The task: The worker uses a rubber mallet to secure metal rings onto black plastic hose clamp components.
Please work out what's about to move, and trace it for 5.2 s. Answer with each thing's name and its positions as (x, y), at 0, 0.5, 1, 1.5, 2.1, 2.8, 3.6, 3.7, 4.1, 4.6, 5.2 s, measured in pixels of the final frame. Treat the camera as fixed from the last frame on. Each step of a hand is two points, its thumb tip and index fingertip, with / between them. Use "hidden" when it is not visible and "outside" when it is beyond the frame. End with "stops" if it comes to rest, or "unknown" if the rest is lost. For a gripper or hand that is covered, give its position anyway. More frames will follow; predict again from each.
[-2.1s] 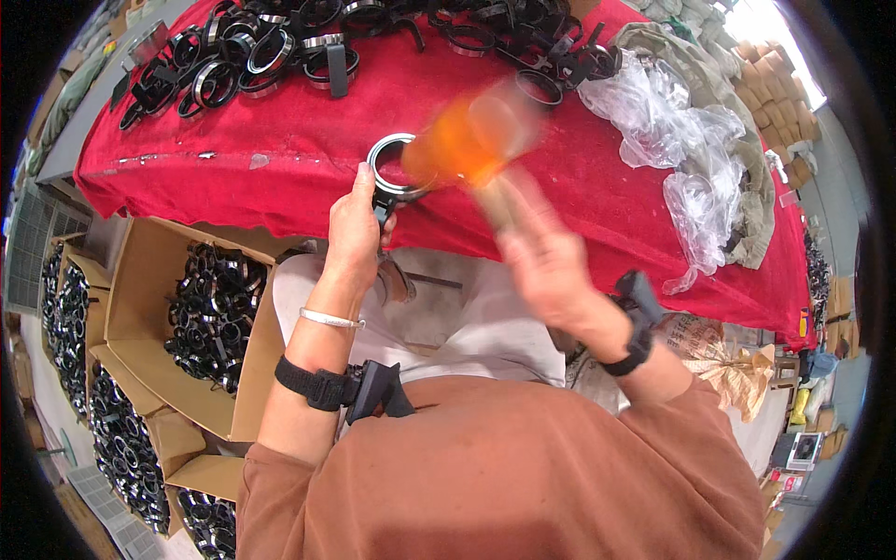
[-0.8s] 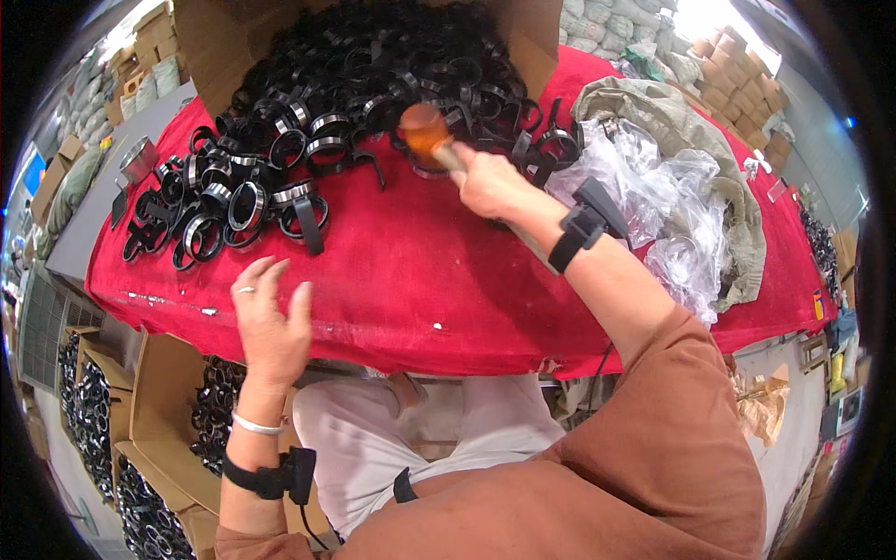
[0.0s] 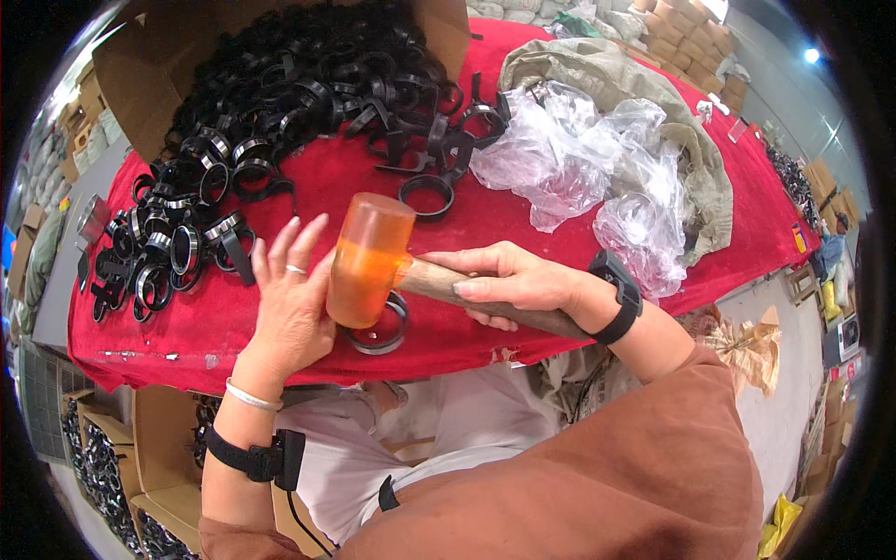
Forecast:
orange rubber mallet with wooden handle: (409, 273) (493, 69) (473, 11) (449, 45) (461, 22) (488, 90) (376, 74) (376, 89) (397, 317) (312, 321) (300, 304)
black clamp with metal ring: (375, 322) (419, 297) (402, 274) (344, 290) (341, 258) (240, 304) (265, 320) (267, 336) (289, 341) (290, 342) (297, 347)
black clamp with metal ring: hidden hidden hidden hidden (461, 70) (319, 146) hidden hidden hidden hidden hidden
left hand: (325, 309)/(347, 252) (386, 328)/(381, 287) (386, 316)/(375, 288) (339, 337)/(326, 321) (321, 280)/(311, 287) (248, 333)/(234, 316) (245, 335)/(272, 351) (249, 353)/(275, 369) (280, 354)/(305, 366) (283, 352)/(307, 364) (292, 361)/(309, 382)
right hand: (460, 291)/(425, 260) (495, 118)/(504, 102) (479, 54)/(497, 33) (467, 77)/(484, 61) (479, 62)/(491, 55) (482, 117)/(491, 122) (374, 115)/(399, 113) (366, 130)/(394, 134) (424, 359)/(420, 335) (372, 373)/(331, 309) (346, 337)/(314, 295)

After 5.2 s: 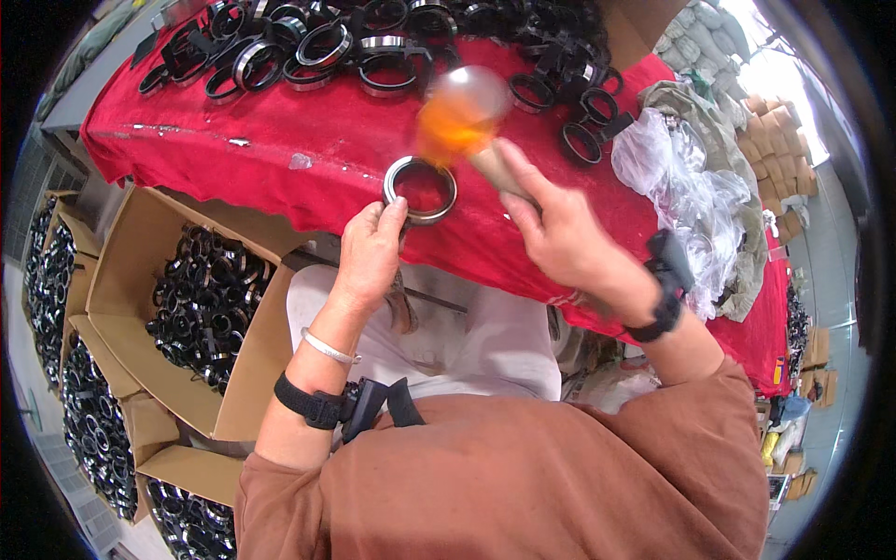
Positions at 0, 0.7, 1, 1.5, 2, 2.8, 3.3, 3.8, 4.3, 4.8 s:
orange rubber mallet with wooden handle: (483, 147) (584, 183) (526, 238) (428, 114) (462, 137) (497, 150) (515, 167) (519, 191) (555, 225) (566, 191)
black clamp with metal ring: (420, 190) (419, 180) (423, 182) (425, 185) (422, 196) (422, 192) (417, 187) (420, 184) (292, 209) hidden
black clamp with metal ring: (489, 99) (489, 99) (489, 99) (489, 99) (489, 99) (489, 99) (489, 99) (489, 99) (489, 99) (477, 126)
left hand: (400, 203)/(400, 234) (391, 182)/(408, 212) (404, 186)/(416, 221) (440, 211)/(423, 211) (435, 221)/(422, 216) (434, 217)/(425, 217) (426, 218)/(415, 222) (399, 189)/(407, 227) (254, 217)/(285, 241) (417, 102)/(423, 71)
right hand: (510, 201)/(507, 147) (582, 260)/(614, 189) (546, 283)/(551, 221) (461, 155)/(435, 94) (483, 166)/(473, 120) (505, 171)/(509, 120) (527, 207)/(518, 179) (532, 244)/(539, 196) (566, 275)/(570, 228) (574, 231)/(567, 206)

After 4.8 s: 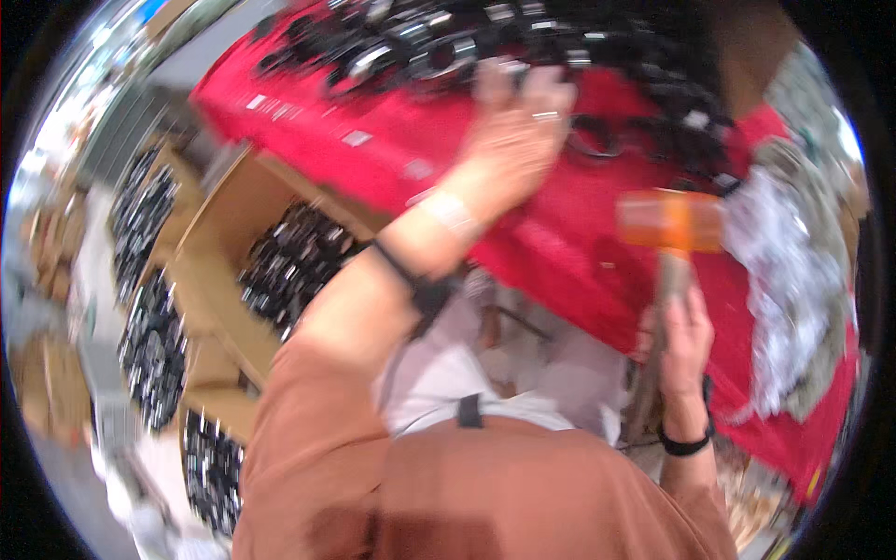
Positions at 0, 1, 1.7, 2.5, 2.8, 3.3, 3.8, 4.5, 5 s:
orange rubber mallet with wooden handle: (673, 255) (650, 257) (657, 164) (646, 169) (564, 188) (669, 270) (685, 202) (579, 191) (616, 195)
black clamp with metal ring: (592, 169) (564, 214) (561, 230) (558, 226) (559, 234) (565, 222) (557, 223) stops
left hand: (547, 136)/(556, 106) (539, 224)/(534, 256) (538, 243)/(538, 269) (536, 232)/(532, 262) (536, 231)/(533, 261) (527, 216)/(544, 252) (557, 238)/(549, 259) (560, 259)/(537, 256) (560, 259)/(543, 253)
right hand: (672, 298)/(672, 270) (649, 308)/(663, 266) (634, 268)/(655, 195) (668, 228)/(673, 166) (593, 234)/(587, 182) (655, 327)/(694, 270) (691, 271)/(692, 219) (610, 213)/(610, 156) (632, 240)/(638, 203)

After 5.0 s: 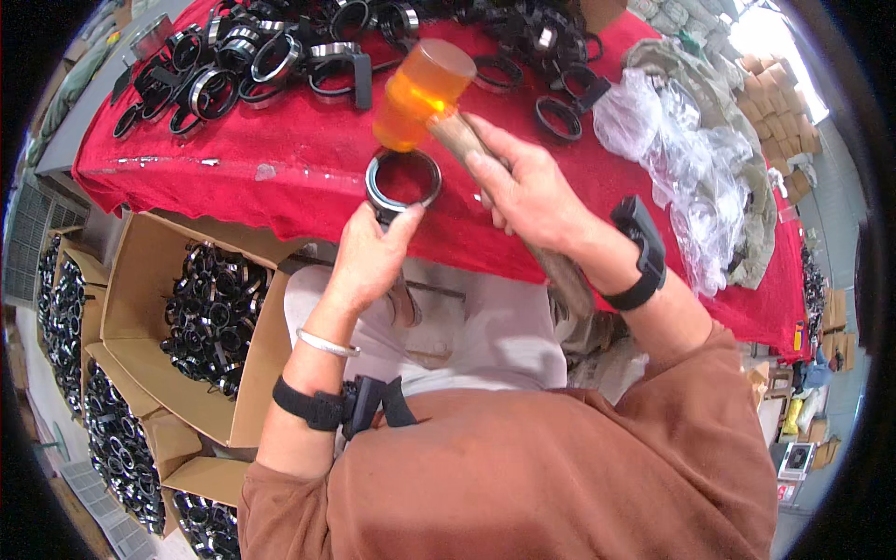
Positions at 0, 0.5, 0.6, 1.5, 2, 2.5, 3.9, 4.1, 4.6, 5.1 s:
orange rubber mallet with wooden handle: (448, 126) (500, 151) (535, 137) (589, 142) (600, 134) (600, 134) (507, 219) (504, 93) (480, 18) (434, 55)
black clamp with metal ring: (496, 73) (496, 73) (496, 73) (496, 73) (463, 79) (436, 94) (406, 181) (405, 184) stops
left hand: (416, 211)/(402, 212) (410, 206)/(399, 208) (411, 210)/(401, 211) (428, 72)/(446, 44) (474, 62)/(475, 59) (424, 81)/(439, 56) (396, 189)/(403, 219) (393, 194)/(402, 223) stops
right hand: (476, 162)/(477, 126) (518, 223)/(523, 165) (534, 225)/(543, 161) (605, 165)/(594, 147) (617, 153)/(602, 143) (611, 160)/(604, 140) (534, 275)/(535, 216) (535, 200)/(535, 109) (511, 115)/(499, 45) (493, 128)/(475, 61)

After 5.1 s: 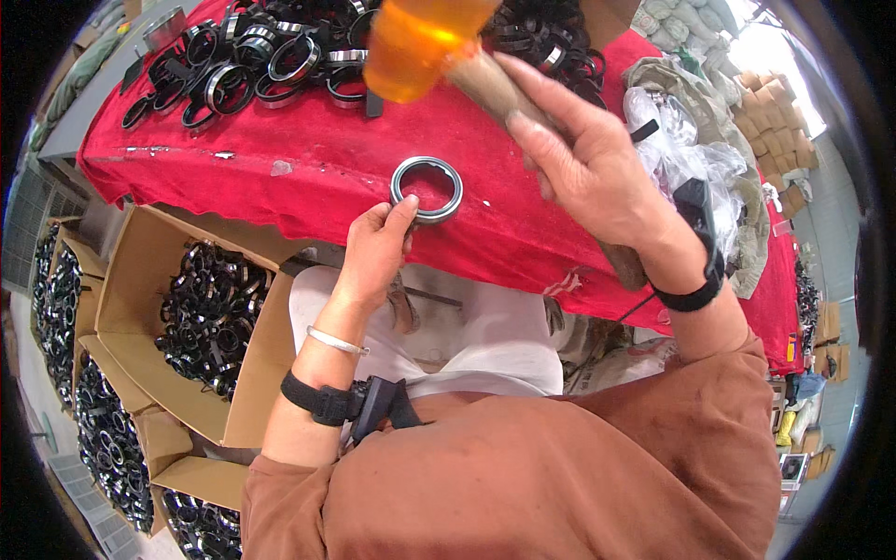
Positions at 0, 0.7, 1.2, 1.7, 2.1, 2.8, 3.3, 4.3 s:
orange rubber mallet with wooden handle: (465, 63) (486, 112) (580, 110) (517, 223) (508, 106) (441, 125) (474, 141) (600, 103)
left hand: (414, 197)/(413, 223) (394, 183)/(413, 216) (390, 184)/(409, 217) (391, 182)/(415, 217) (419, 200)/(420, 225) stops
right hand: (516, 136)/(502, 71) (516, 148)/(507, 111) (570, 198)/(581, 133) (536, 276)/(540, 223) (550, 154)/(537, 107) (484, 163)/(479, 97) (506, 192)/(505, 149) (601, 134)/(607, 117)

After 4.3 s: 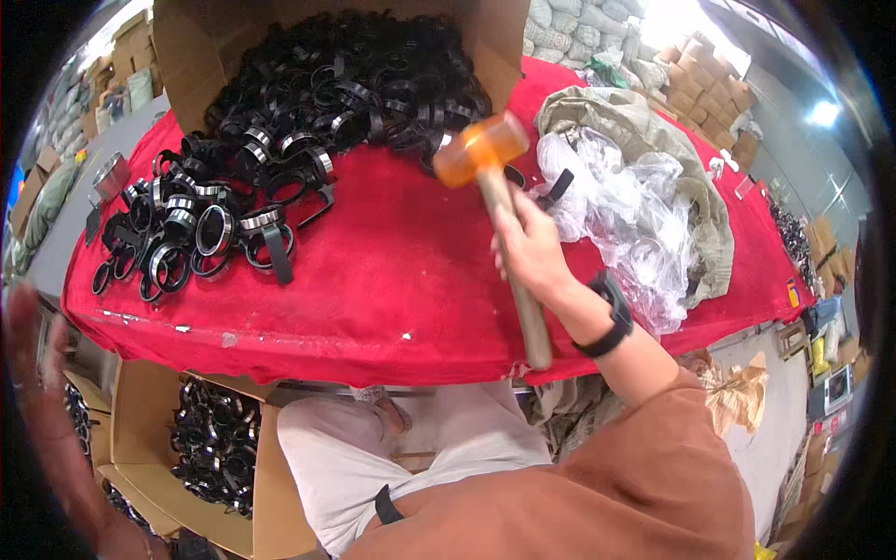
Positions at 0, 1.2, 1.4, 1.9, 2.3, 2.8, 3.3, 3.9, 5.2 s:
orange rubber mallet with wooden handle: (491, 182) (496, 141) (500, 186) (472, 226) (489, 176) (383, 235) (421, 269) (382, 328) (448, 242)
black clamp with metal ring: hidden hidden hidden (381, 104) (349, 146) (361, 291) (330, 322) (332, 323) (340, 326)
right hand: (498, 217)/(505, 191) (509, 180)/(503, 154) (531, 224)/(515, 201) (502, 250)/(483, 239) (492, 206)/(488, 214) (375, 286)/(388, 283) (445, 314)/(444, 288) (436, 362)/(401, 309) (462, 327)/(457, 254)

